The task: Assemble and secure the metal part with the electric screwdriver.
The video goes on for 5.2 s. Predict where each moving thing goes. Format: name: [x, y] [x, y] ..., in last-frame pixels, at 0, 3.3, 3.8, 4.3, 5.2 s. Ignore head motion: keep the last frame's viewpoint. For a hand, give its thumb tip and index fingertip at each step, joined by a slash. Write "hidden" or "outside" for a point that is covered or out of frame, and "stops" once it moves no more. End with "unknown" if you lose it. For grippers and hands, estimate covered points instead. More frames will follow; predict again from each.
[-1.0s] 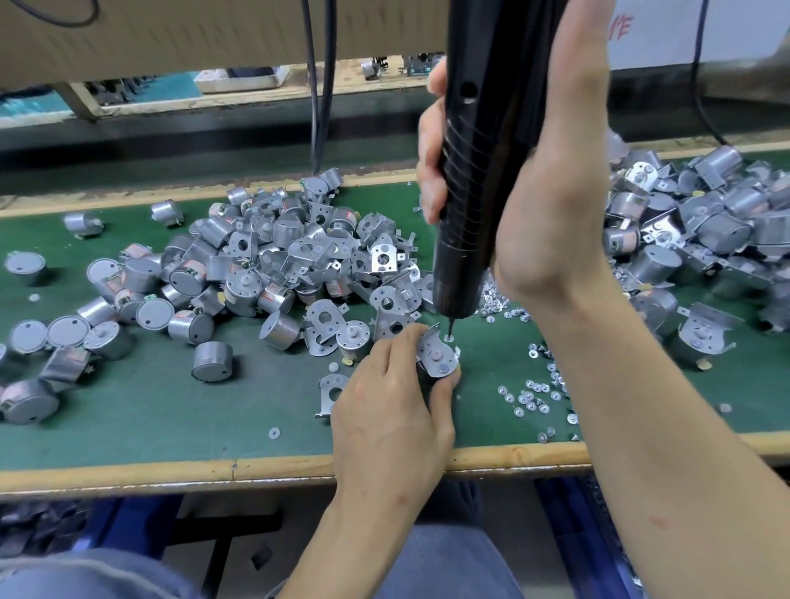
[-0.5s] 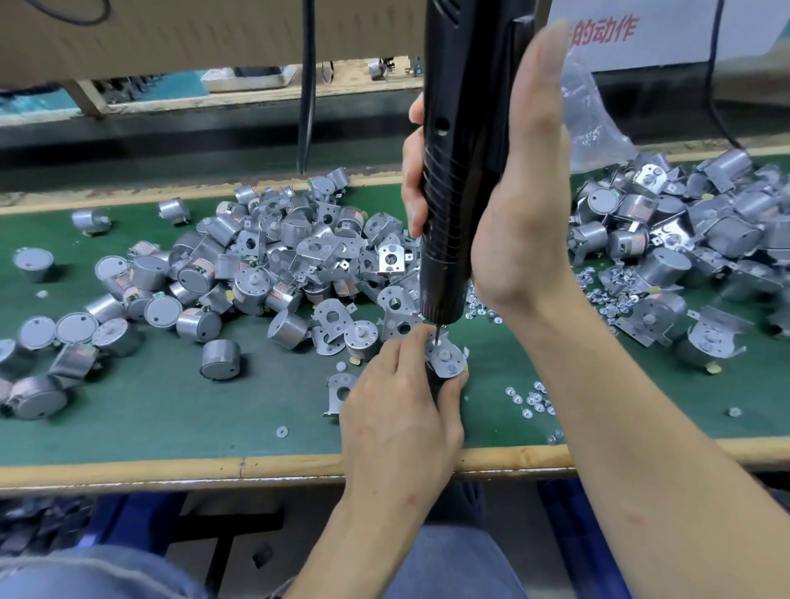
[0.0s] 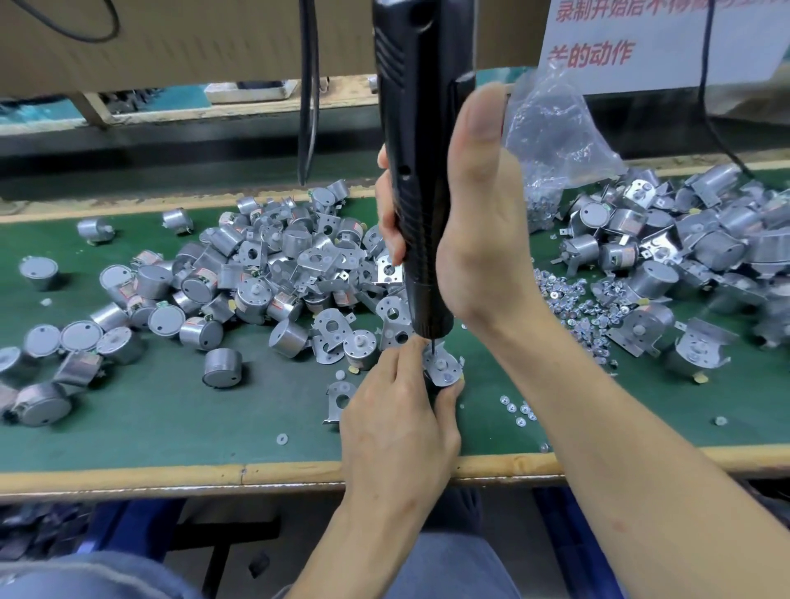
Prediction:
black electric screwdriver: [423, 154] [359, 56] [359, 56] [396, 80] [484, 137]

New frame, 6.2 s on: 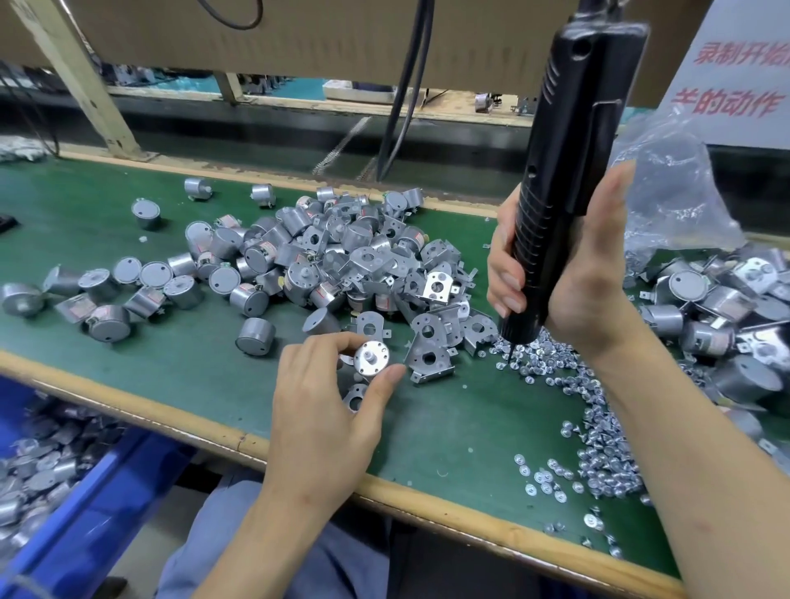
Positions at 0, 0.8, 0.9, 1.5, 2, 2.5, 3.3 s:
black electric screwdriver: [568, 179] [554, 190] [553, 190] [533, 199] [515, 197] [489, 201] [489, 178]
small round silver motor: [370, 359] [386, 373] [395, 382] [410, 407] stops
left hand: [398, 365]/[366, 347] [421, 381]/[381, 363] [427, 390]/[387, 369] [443, 434]/[408, 392] [419, 432]/[388, 375] [321, 426]/[337, 384] [371, 412]/[362, 371]
right hand: [604, 155]/[496, 244] [590, 163]/[488, 250] [592, 164]/[486, 252] [570, 180]/[468, 260] [546, 181]/[459, 259] [491, 214]/[438, 253] [470, 195]/[434, 247]

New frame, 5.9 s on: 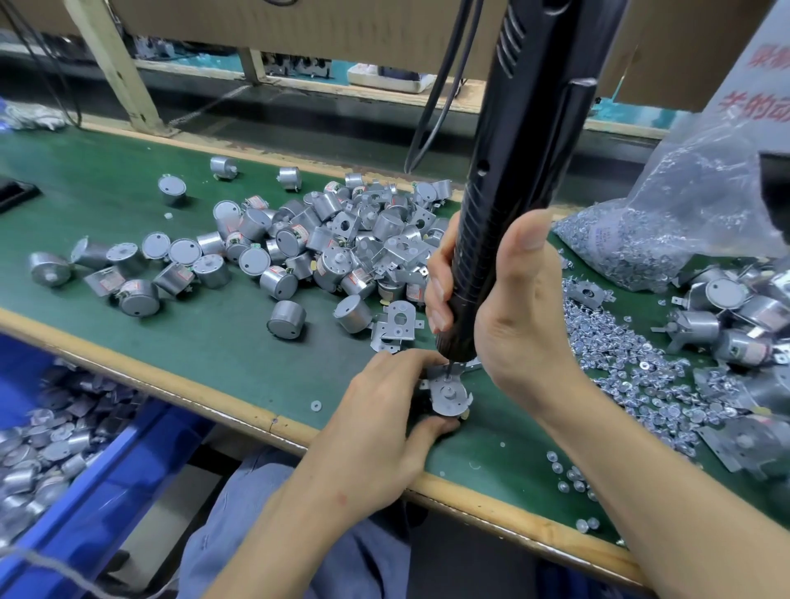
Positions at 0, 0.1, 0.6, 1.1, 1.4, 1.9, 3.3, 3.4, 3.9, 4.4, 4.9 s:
black electric screwdriver: [512, 161] [513, 159] [602, 161] [591, 187] [602, 182] [602, 183] [594, 183] [593, 182] [582, 169] [537, 175] [517, 181]
right hand: [525, 198]/[435, 259] [529, 199]/[438, 259] [669, 166]/[522, 229] [640, 186]/[516, 251] [651, 181]/[518, 248] [652, 180]/[517, 250] [642, 183]/[514, 252] [642, 183]/[511, 252] [653, 196]/[485, 247] [584, 216]/[441, 272] [533, 219]/[433, 298]

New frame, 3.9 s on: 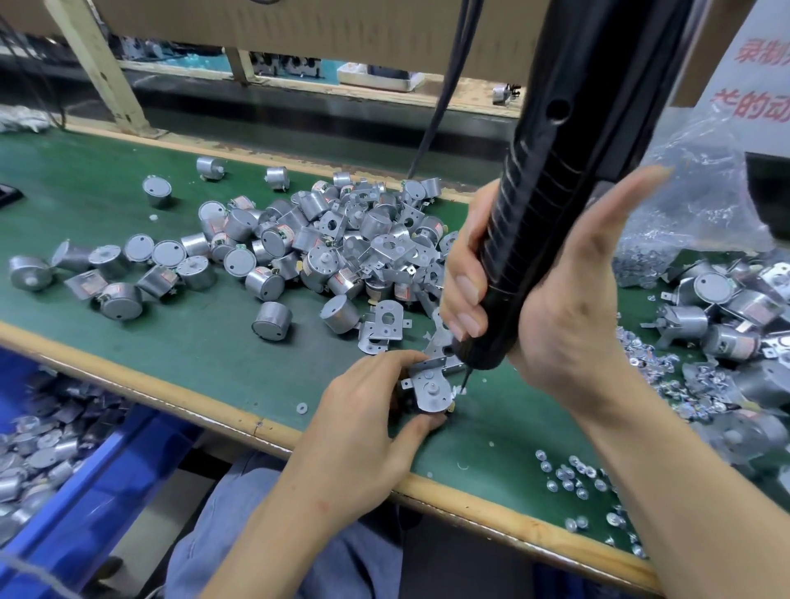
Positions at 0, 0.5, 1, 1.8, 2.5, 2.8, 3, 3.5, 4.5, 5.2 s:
black electric screwdriver: [558, 161] [513, 168] [492, 173] [557, 164] [752, 72] [703, 90] [680, 115] [628, 147] [596, 185] [597, 184]
small round silver motor: [432, 401] [433, 400] [431, 402] [434, 385] outside hidden hidden hidden hidden hidden
metal mounting bracket: [431, 387] [432, 389] [429, 393] [433, 375] outside hidden hidden hidden hidden hidden
small round silver motor: [339, 314] [339, 314] [339, 314] [339, 314] [339, 314] [339, 314] [339, 314] [344, 313] [445, 398] [444, 400]
left hand: [438, 413]/[429, 360] [438, 411]/[431, 362] [438, 409]/[435, 380] [443, 404]/[434, 359] outside outside [527, 334]/[529, 330] [357, 331]/[335, 306] [440, 396]/[450, 376] [457, 425]/[454, 383]
right hand: [630, 187]/[464, 243] [559, 209]/[420, 269] [507, 212]/[412, 296] [596, 219]/[442, 242] [777, 113]/[675, 170] [739, 114]/[632, 191] [756, 108]/[589, 206] [704, 145]/[543, 221] [658, 173]/[529, 272] [660, 172]/[522, 270]

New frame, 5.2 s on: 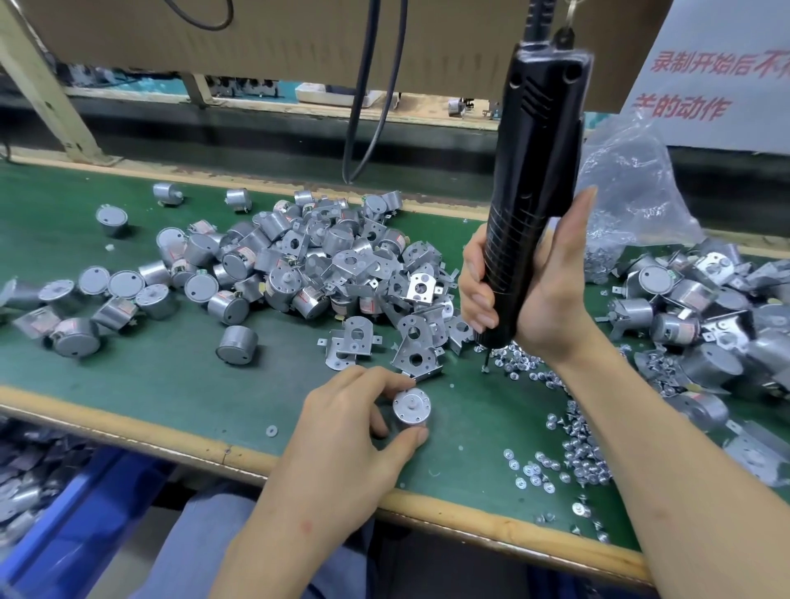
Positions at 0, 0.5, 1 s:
left hand: [426, 432]/[419, 392] [415, 370]/[395, 357] [384, 340]/[389, 343]

